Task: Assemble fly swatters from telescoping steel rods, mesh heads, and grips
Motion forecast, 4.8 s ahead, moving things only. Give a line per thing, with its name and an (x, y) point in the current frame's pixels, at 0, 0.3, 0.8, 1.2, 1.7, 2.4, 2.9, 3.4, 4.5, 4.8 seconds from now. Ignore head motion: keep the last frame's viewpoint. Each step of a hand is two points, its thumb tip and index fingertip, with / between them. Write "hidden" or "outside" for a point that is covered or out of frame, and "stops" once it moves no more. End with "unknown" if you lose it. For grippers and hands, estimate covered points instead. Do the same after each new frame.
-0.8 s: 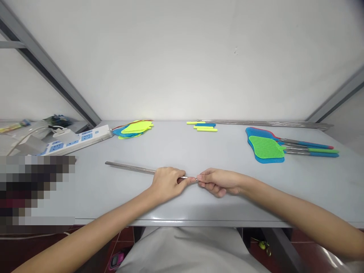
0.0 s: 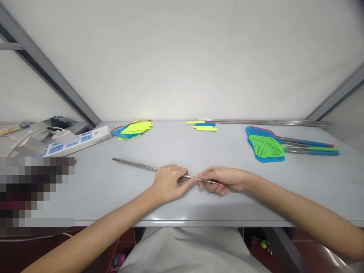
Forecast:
telescoping steel rod: (165, 171) (158, 168) (156, 169) (158, 172) (159, 173) (155, 177) (158, 179) (160, 176) (162, 170) (162, 169)
left hand: (195, 179)/(182, 184) (194, 175)/(180, 179) (189, 170)/(179, 174) (190, 173)/(181, 178) (193, 175)/(180, 181) (197, 180)/(179, 189) (197, 179)/(183, 189) (197, 178)/(182, 186) (184, 169)/(193, 162) (185, 169)/(183, 171)
right hand: (200, 176)/(204, 189) (205, 173)/(210, 185) (208, 165)/(214, 174) (207, 170)/(211, 180) (205, 172)/(210, 182) (202, 180)/(209, 189) (202, 181)/(209, 188) (202, 176)/(208, 185) (206, 160)/(214, 168) (207, 162)/(214, 170)

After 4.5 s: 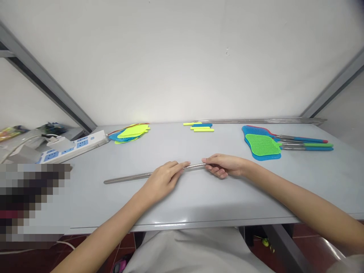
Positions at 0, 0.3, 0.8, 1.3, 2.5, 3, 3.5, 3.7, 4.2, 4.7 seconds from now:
telescoping steel rod: (160, 173) (160, 172) (158, 183) (155, 178) (164, 180) (165, 181) (154, 183) (155, 184) (160, 184) (161, 181)
left hand: (182, 171)/(191, 164) (183, 171)/(182, 173) (187, 182)/(182, 186) (187, 179)/(183, 183) (195, 179)/(189, 184) (194, 181)/(189, 186) (189, 182)/(186, 186) (185, 185)/(189, 187) (191, 183)/(191, 187) (193, 178)/(193, 179)
right hand: (204, 160)/(212, 168) (205, 163)/(212, 171) (205, 177)/(215, 184) (208, 177)/(212, 185) (206, 172)/(210, 186) (208, 177)/(215, 188) (201, 177)/(202, 187) (199, 178)/(201, 188) (201, 177)/(201, 188) (202, 169)/(210, 178)

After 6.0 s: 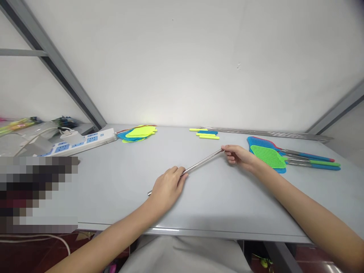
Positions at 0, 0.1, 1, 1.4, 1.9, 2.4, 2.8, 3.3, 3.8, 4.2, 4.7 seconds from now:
telescoping steel rod: (186, 171) (188, 169) (200, 177) (200, 177) (206, 177) (208, 191) (208, 192) (209, 189) (215, 182) (216, 179) (214, 183)
left hand: (186, 175)/(186, 175) (186, 175)/(185, 176) (194, 185)/(189, 190) (192, 184)/(187, 191) (197, 186)/(187, 200) (203, 193)/(195, 215) (203, 191)/(196, 215) (203, 188)/(198, 211) (206, 193)/(209, 210) (204, 192)/(208, 209) (201, 192)/(197, 210)
right hand: (222, 148)/(225, 151) (225, 144)/(226, 148) (230, 151)/(238, 158) (230, 152)/(238, 160) (236, 144)/(244, 156) (233, 143)/(241, 156) (229, 147)/(238, 161) (231, 144)/(239, 156) (236, 138)/(243, 146) (238, 137)/(245, 143) (237, 139)/(246, 150)

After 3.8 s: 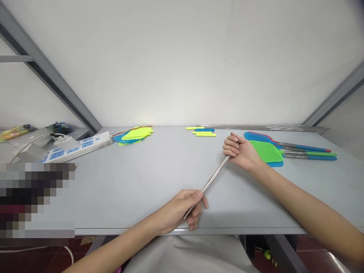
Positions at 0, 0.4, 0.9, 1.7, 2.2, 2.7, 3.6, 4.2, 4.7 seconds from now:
left hand: (203, 190)/(207, 207) (201, 190)/(206, 206) (198, 191)/(195, 208) (198, 194)/(196, 213) (197, 194)/(195, 214) (199, 194)/(196, 214) (197, 190)/(197, 209) stops
right hand: (231, 134)/(238, 142) (233, 133)/(240, 139) (232, 135)/(242, 145) (231, 140)/(239, 152) (231, 139)/(238, 152) (229, 141)/(237, 154) (227, 143)/(233, 144) (240, 137)/(247, 137) (241, 135)/(248, 136)

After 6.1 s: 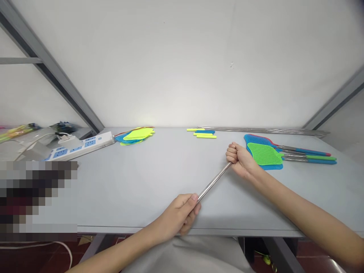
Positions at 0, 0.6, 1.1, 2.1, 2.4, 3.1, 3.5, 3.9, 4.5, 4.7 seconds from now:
telescoping steel rod: (210, 185) (212, 179) (212, 178) (203, 173) (203, 173) (198, 185) stops
left hand: (196, 194)/(195, 213) (196, 191)/(194, 210) (196, 191)/(194, 209) (192, 187)/(194, 202) (192, 187)/(194, 203) (194, 191)/(196, 207) (193, 188)/(195, 203) stops
right hand: (230, 143)/(236, 147) (235, 140)/(231, 137) (229, 142)/(223, 139) (222, 141)/(215, 141) (223, 139)/(217, 143) (213, 152)/(206, 157) (212, 153)/(205, 157) (212, 153)/(206, 158) (208, 158)/(202, 164) (209, 158)/(202, 165)

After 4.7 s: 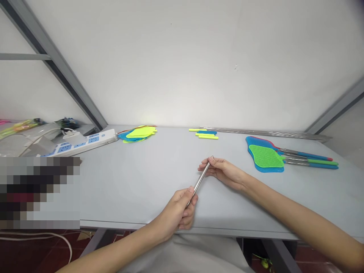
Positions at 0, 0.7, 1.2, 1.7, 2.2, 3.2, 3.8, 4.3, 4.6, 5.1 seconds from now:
telescoping steel rod: (199, 183) (196, 177) (198, 179) (206, 174) (203, 185) (206, 176) stops
left hand: (193, 187)/(195, 203) (191, 181)/(196, 196) (194, 185)/(203, 195) (197, 187)/(201, 184) (183, 176)/(189, 177) (175, 170)/(175, 178) (153, 141)/(154, 136) (149, 142)/(150, 136) stops
right hand: (211, 158)/(204, 165) (203, 174)/(195, 172) (203, 173)/(196, 177) (205, 169)/(201, 175) (203, 183)/(201, 193) (206, 173)/(200, 180) (203, 173)/(197, 177) stops

